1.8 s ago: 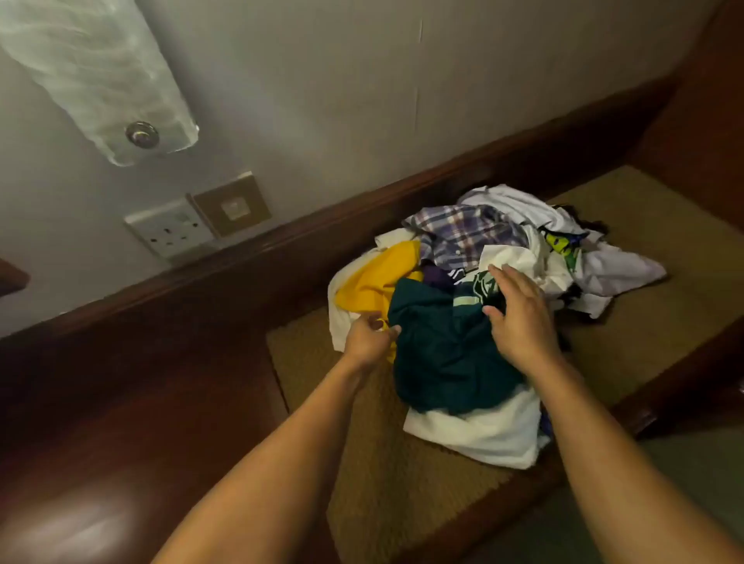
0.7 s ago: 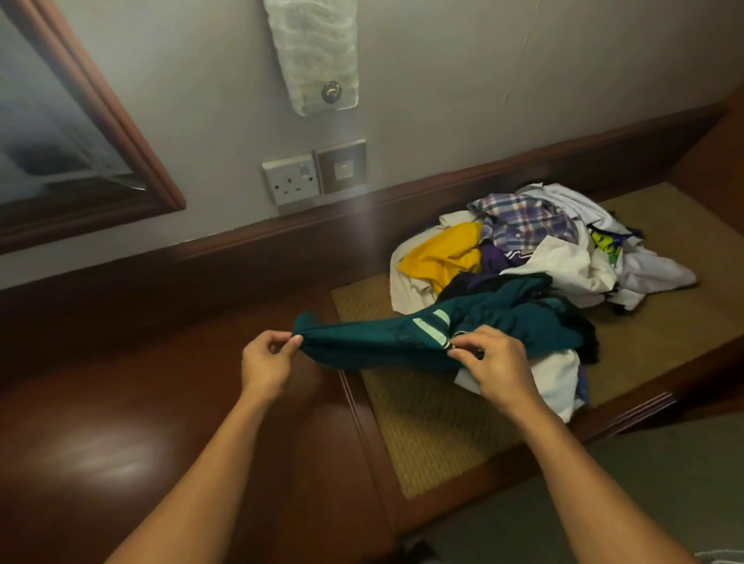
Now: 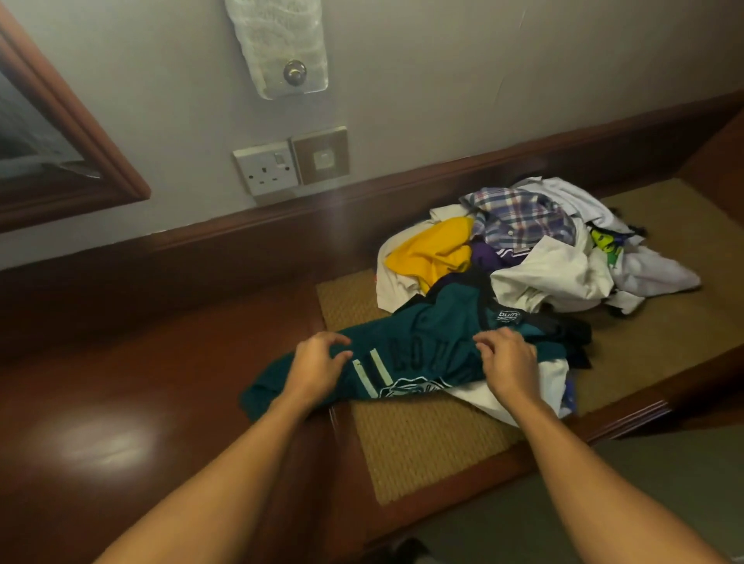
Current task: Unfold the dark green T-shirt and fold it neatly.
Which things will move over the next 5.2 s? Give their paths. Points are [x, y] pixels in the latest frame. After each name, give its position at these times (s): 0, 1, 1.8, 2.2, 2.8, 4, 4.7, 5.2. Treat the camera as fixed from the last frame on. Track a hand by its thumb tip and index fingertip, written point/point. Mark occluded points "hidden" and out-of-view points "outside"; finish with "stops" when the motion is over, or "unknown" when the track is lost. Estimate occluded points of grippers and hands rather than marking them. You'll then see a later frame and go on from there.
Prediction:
dark green T-shirt with black sleeves: [424, 347] [370, 374] [26, 425] outside hidden hidden outside outside
left hand: [350, 352]/[349, 342] [342, 322]/[354, 318] outside outside unknown
right hand: [483, 347]/[479, 339] [407, 307]/[399, 283] [176, 243]/[154, 246] outside unknown

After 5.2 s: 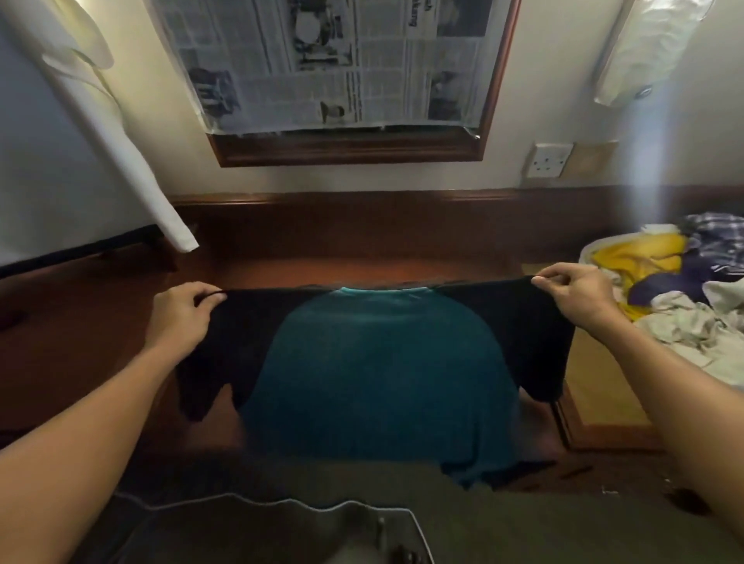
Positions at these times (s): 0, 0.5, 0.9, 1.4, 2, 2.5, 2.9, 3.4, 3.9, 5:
dark green T-shirt with black sleeves: [378, 378] [378, 313] [384, 346] [381, 334] [379, 328] [383, 338] [383, 350] [367, 350] [339, 354] [329, 358]
left hand: [221, 296]/[220, 295] [274, 230]/[270, 228] [339, 309]/[329, 293] [336, 287]/[327, 272] [336, 290]/[323, 275] [327, 320]/[308, 302] [302, 385]/[282, 366] [268, 413]/[251, 406] [255, 436]/[248, 433] [251, 448]/[239, 448]
right hand: [533, 280]/[536, 282] [487, 225]/[491, 225] [432, 312]/[441, 293] [427, 289]/[439, 275] [418, 296]/[430, 279] [415, 304]/[419, 282] [414, 320]/[409, 295] [350, 297]/[352, 279] [249, 309]/[257, 293] [227, 326]/[227, 322]

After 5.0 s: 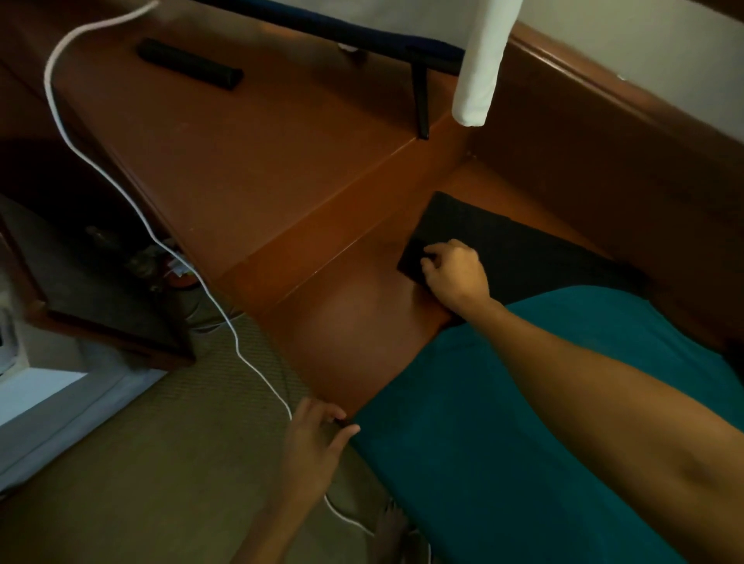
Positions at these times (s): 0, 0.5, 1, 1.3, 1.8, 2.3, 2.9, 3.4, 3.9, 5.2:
dark green T-shirt with black sleeves: [523, 419] [508, 415] [553, 450] [603, 485] [614, 498] [618, 513] [633, 515] [628, 514] [628, 514] outside
left hand: [356, 431]/[344, 424] [350, 454]/[343, 445] [362, 467]/[354, 465] [405, 539]/[395, 523] [427, 560]/[417, 538] outside [467, 556]/[462, 512] [485, 516]/[481, 498] [581, 427]/[596, 402] outside
right hand: [426, 256]/[427, 248] [437, 236]/[441, 235] [549, 231]/[551, 223] [674, 310]/[681, 300] [688, 382]/[702, 360] [735, 423]/outside [720, 441]/[743, 407] [696, 463]/[703, 428] outside outside

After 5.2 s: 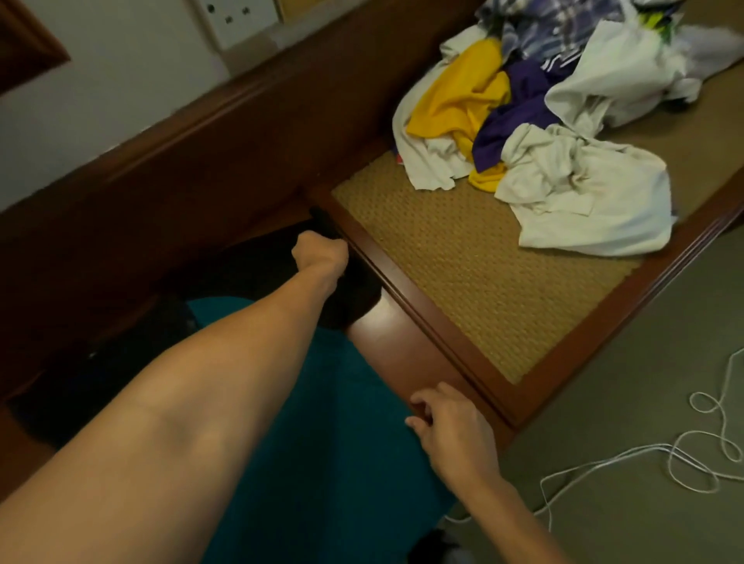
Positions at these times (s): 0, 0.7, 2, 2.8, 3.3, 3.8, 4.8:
dark green T-shirt with black sleeves: [314, 424] [257, 468] [209, 505] [196, 510] [207, 515] [197, 512] [209, 462]
left hand: [337, 246]/[335, 248] [204, 314]/[197, 292] [61, 474]/[47, 439] [71, 469]/[54, 440] outside/[180, 552] [104, 503]/[104, 479] [39, 405]/[30, 409]
right hand: [405, 415]/[409, 395] [413, 438]/[414, 434] outside outside outside outside [185, 297]/[174, 309]

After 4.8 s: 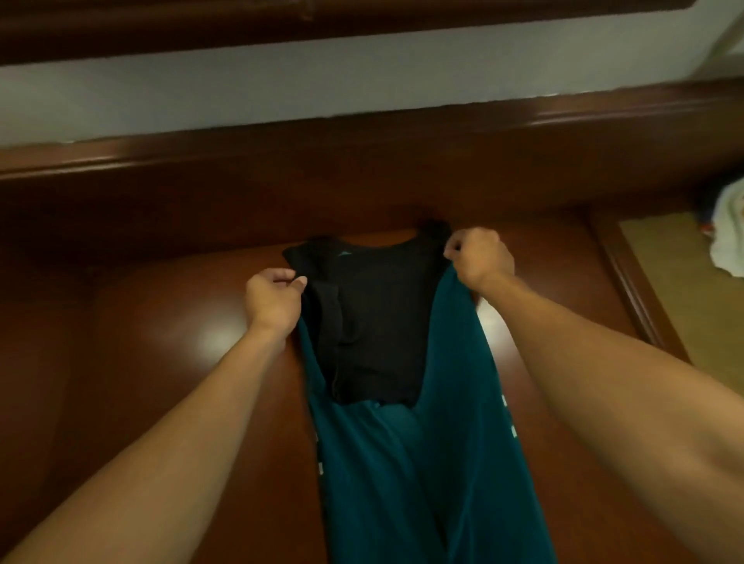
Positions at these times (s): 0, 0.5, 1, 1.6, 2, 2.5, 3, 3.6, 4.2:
dark green T-shirt with black sleeves: [401, 407] [404, 391] [411, 388] [411, 381] [410, 387] [413, 393] [428, 453] [437, 503] [442, 517]
left hand: [303, 275]/[295, 274] [297, 274]/[289, 277] [351, 275]/[317, 289] [339, 292]/[328, 279] [320, 294]/[307, 265] [375, 338]/[364, 305] [412, 502]/[419, 471] outside/[446, 535] outside
right hand: [456, 250]/[444, 256] [456, 241]/[462, 239] [456, 240]/[452, 218] [489, 232]/[479, 226] [483, 228]/[481, 226] [481, 300]/[489, 315] [475, 490]/[469, 465] outside/[467, 552] outside

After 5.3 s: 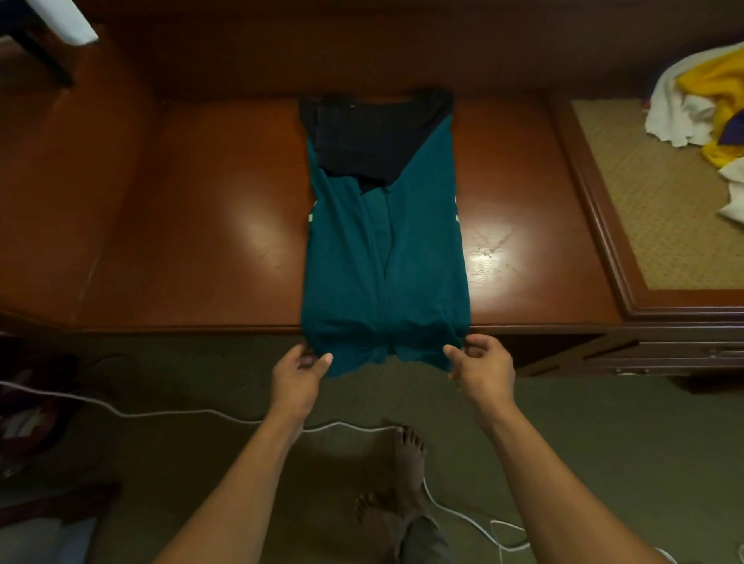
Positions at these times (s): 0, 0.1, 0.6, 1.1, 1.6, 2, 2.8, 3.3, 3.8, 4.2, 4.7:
dark green T-shirt with black sleeves: [384, 233] [383, 236] [387, 266] [393, 278] [400, 228] [382, 199] [381, 189] [385, 194] [381, 189] [382, 189] [391, 167]
left hand: [327, 358]/[322, 343] [327, 363]/[329, 360] [329, 415]/[332, 402] [314, 441]/[308, 420] [289, 334]/[292, 320] [297, 235]/[301, 223] [312, 194]/[310, 189] [323, 203]/[313, 195] [320, 238]/[304, 209] [325, 297]/[318, 278] [300, 264]/[309, 254]
right hand: [448, 345]/[465, 336] [439, 357]/[450, 345] [457, 401]/[456, 399] [485, 421]/[493, 414] [522, 300]/[512, 295] [485, 224]/[471, 212] [455, 184]/[455, 181] [456, 194]/[458, 191] [452, 219]/[473, 202] [455, 289]/[455, 272] [483, 264]/[475, 255]

